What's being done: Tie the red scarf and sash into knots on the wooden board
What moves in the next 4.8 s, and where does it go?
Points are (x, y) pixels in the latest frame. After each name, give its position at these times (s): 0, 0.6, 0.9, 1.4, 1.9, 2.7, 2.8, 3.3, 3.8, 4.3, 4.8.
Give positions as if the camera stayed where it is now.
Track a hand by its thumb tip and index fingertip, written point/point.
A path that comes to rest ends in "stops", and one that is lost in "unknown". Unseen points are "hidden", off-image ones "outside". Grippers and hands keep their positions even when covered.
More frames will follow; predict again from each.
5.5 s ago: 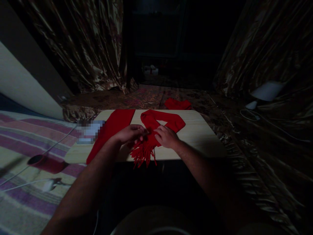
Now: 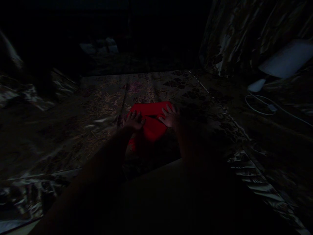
right hand: (159, 116)/(162, 108) (152, 125)/(158, 111) (154, 119)/(158, 109) (149, 167)/(155, 145) outside/(145, 230) outside outside outside outside outside outside

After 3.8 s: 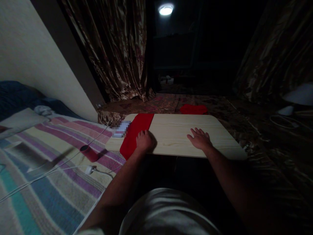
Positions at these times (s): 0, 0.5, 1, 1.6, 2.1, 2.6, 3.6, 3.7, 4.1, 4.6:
long red sash: (136, 132) (138, 131) (137, 131) (139, 134) (139, 134) (140, 133) (170, 134) (172, 133) (181, 133) (183, 130)
left hand: (152, 137)/(148, 132) (147, 135)/(145, 134) (152, 139)/(148, 135) (147, 153)/(160, 141) (147, 156)/(160, 144) (145, 138)/(140, 138) (176, 156)/(175, 155) (175, 155)/(174, 155) (174, 148)/(172, 151) (176, 150)/(175, 145)
right hand: (188, 135)/(191, 129) (188, 135)/(191, 129) (187, 135)/(191, 129) (187, 136)/(191, 129) (188, 137)/(191, 130) (188, 137)/(192, 130) (179, 132)/(173, 128) (182, 131)/(176, 127) (199, 133)/(195, 131) (207, 131)/(203, 128)

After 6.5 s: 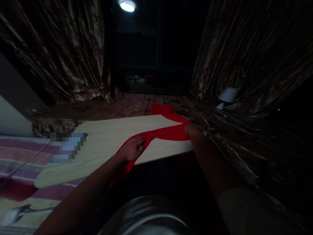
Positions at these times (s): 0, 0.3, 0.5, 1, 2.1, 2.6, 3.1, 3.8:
long red sash: (161, 134) (160, 134) (153, 134) (144, 135) (141, 134) (136, 137) (138, 135) (136, 140)
left hand: (143, 146)/(147, 139) (145, 144)/(148, 137) (146, 145)/(150, 139) (136, 143)/(131, 138) (122, 156)/(125, 155) (100, 163)/(108, 161) (104, 143)/(105, 140) (107, 139)/(110, 136)

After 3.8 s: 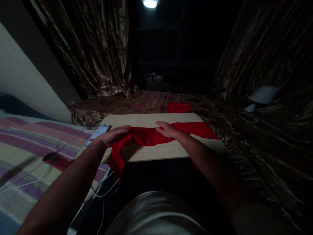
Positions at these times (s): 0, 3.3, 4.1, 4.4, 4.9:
long red sash: (154, 136) (163, 119) (158, 119) (159, 115) (157, 113)
left hand: (130, 132)/(132, 129) (148, 119)/(148, 120) (147, 120)/(149, 119) (140, 114)/(143, 119) (133, 118)/(137, 118)

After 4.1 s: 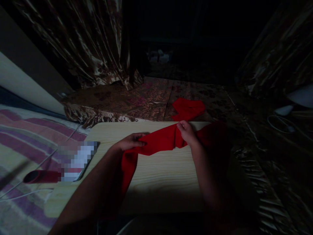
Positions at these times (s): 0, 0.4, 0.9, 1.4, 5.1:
long red sash: (162, 139) (164, 134) (161, 135) (158, 140) (149, 137)
left hand: (146, 144)/(150, 139) (135, 136)/(141, 139) (123, 151)/(131, 146) (119, 152)/(125, 147) unknown
right hand: (177, 123)/(177, 125) (185, 120)/(186, 122) (205, 108)/(205, 109) (204, 120)/(204, 120) (187, 139)/(185, 135)

